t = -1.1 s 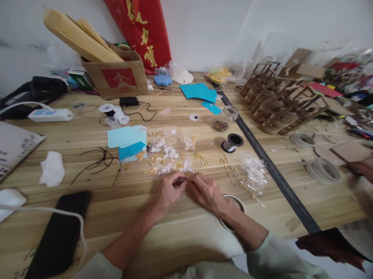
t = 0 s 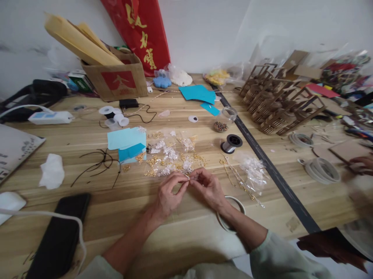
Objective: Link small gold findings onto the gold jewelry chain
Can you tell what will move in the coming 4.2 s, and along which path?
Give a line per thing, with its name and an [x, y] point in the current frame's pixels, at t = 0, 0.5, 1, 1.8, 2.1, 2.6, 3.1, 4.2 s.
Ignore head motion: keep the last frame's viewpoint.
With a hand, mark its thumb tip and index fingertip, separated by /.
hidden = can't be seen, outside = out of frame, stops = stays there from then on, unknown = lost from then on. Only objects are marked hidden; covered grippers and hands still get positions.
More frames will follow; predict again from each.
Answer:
left hand: [187, 181]/[190, 184] [185, 180]/[188, 179] [184, 180]/[187, 179] [184, 180]/[187, 182] [185, 181]/[186, 181] [188, 181]/[184, 179] [188, 182]/[189, 181] [186, 179]/[184, 179]

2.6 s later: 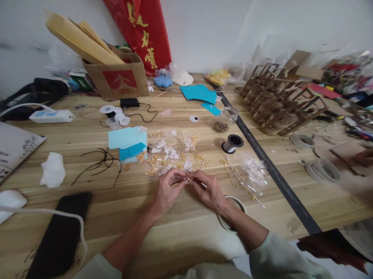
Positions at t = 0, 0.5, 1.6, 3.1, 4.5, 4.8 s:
right hand: [192, 182]/[185, 179] [192, 180]/[189, 181] [192, 181]/[192, 179] [194, 181]/[191, 184] stops

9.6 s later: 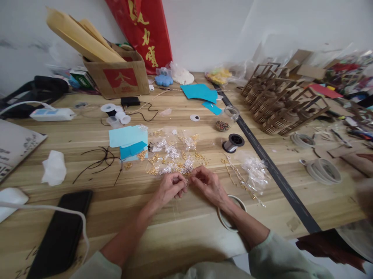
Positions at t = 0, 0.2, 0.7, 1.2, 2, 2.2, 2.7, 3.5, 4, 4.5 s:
small gold jewelry chain: [187, 182] [187, 181] [188, 183] [190, 179] [191, 174] [190, 175] [188, 179] stops
right hand: [191, 179]/[192, 179] [191, 180]/[190, 180] [188, 182]/[190, 185] [193, 177]/[194, 179] [196, 173]/[196, 175] [195, 174]/[195, 177] [191, 180]/[189, 182] [193, 178]/[191, 180] stops

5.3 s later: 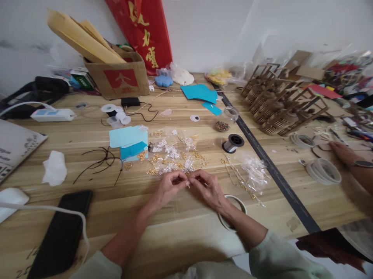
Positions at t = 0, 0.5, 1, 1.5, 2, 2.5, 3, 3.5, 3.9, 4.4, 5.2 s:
small gold jewelry chain: [188, 184] [189, 183] [187, 178] stops
left hand: [190, 182]/[188, 184] [190, 181]/[190, 184] [185, 178]/[186, 180] [185, 179]/[186, 180] [187, 179]/[189, 181] [186, 179]/[189, 181] [187, 178]/[189, 179] [187, 179]/[190, 172] [187, 179]/[188, 178] stops
right hand: [191, 180]/[190, 183] [192, 178]/[192, 183] [191, 180]/[191, 184] [191, 181]/[190, 184] [191, 180]/[191, 183] [192, 178]/[190, 181] [193, 178]/[191, 180] [194, 177]/[193, 180] [194, 176]/[192, 178] stops

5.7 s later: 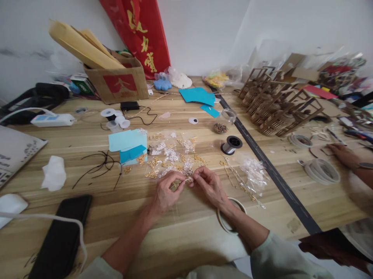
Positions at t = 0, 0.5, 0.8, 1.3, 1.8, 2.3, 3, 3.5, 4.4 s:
small gold jewelry chain: [189, 180] [189, 182] [189, 184] [189, 186] [187, 186] [185, 184] stops
left hand: [183, 181]/[186, 184] [187, 185]/[188, 184] [188, 184]/[188, 184] [191, 186]/[188, 186] [187, 181]/[185, 183] [186, 180]/[184, 183] [185, 182]/[180, 183] stops
right hand: [194, 175]/[194, 178] [194, 175]/[195, 179] [193, 176]/[195, 179] [191, 180]/[192, 184] [191, 180]/[191, 184] [188, 178]/[190, 182] [185, 176]/[188, 180] [182, 178]/[182, 181] [182, 176]/[184, 181]

